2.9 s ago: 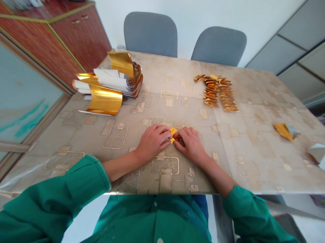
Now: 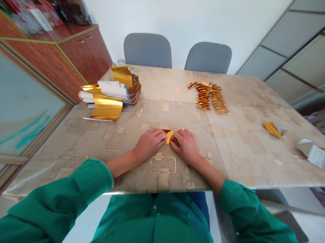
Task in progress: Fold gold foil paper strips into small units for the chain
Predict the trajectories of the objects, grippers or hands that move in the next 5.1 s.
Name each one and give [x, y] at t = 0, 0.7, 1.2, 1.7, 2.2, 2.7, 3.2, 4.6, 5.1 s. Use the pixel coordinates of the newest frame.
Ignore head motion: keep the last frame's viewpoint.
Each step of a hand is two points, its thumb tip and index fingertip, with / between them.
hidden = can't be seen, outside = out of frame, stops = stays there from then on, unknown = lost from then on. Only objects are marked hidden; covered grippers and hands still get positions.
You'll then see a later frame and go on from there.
small folded gold foil paper: [169, 136] [170, 138] [169, 142] [166, 142] [165, 142] [166, 142] [166, 142] [169, 139] [170, 136]
left hand: [167, 141]/[166, 141] [163, 141]/[164, 143] [164, 147]/[166, 147] [164, 145]/[165, 145] [164, 148]/[162, 147] [164, 146]/[161, 147] [164, 148]/[161, 147] [165, 146]/[166, 145] [168, 146]/[169, 146]
right hand: [171, 141]/[172, 141] [175, 142]/[170, 140] [171, 146]/[167, 144] [169, 148]/[169, 148] [167, 145]/[169, 147] [170, 145]/[171, 147] [169, 145]/[171, 146] [175, 148]/[171, 146] [173, 145]/[171, 145]

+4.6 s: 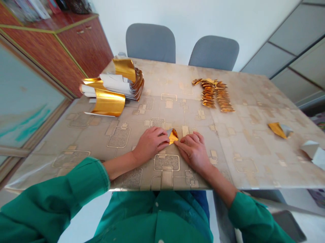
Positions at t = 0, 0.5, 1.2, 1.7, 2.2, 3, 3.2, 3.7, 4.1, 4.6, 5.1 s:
small folded gold foil paper: [173, 136] [174, 134] [172, 134] [171, 135] [173, 133] [173, 133] [173, 132] [173, 131] [172, 131] [172, 130] [172, 129]
left hand: [169, 143]/[169, 143] [172, 144]/[172, 144] [170, 145]/[171, 144] [165, 149]/[168, 147] [168, 144]/[170, 142] [167, 136]/[169, 136] [167, 136]/[168, 136] [167, 134]/[166, 136] [169, 136]/[167, 135] [168, 134]/[167, 134] [167, 131]/[167, 128]
right hand: [179, 146]/[175, 144] [177, 143]/[174, 143] [174, 138]/[178, 141] [177, 137]/[179, 140] [178, 137]/[180, 141] [180, 138]/[177, 138] [179, 138]/[177, 136] [179, 135]/[178, 135] [178, 135]/[177, 136] [176, 136]/[175, 134] [176, 130]/[174, 130]

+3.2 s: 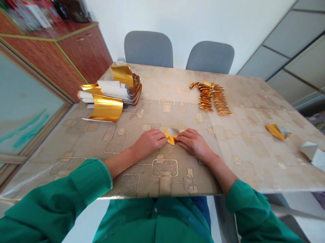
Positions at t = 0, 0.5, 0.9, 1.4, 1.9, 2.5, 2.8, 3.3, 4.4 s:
left hand: [165, 140]/[166, 140] [165, 139]/[164, 140] [166, 140]/[165, 139] [166, 139]/[165, 138] [164, 135]/[165, 133] [165, 134]/[165, 133] [165, 134]/[166, 133] [168, 136]/[171, 135] [166, 139]/[166, 140]
right hand: [177, 142]/[175, 141] [176, 139]/[176, 138] [176, 139]/[175, 140] [174, 140]/[173, 138] [174, 133]/[172, 134] [175, 133]/[174, 134] [176, 134]/[175, 135] [178, 133]/[177, 135] [176, 141]/[175, 139]

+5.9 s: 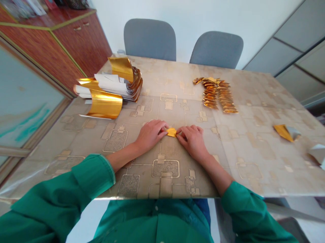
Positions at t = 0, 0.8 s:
left hand: [166, 132]/[167, 129] [168, 137]/[175, 135]

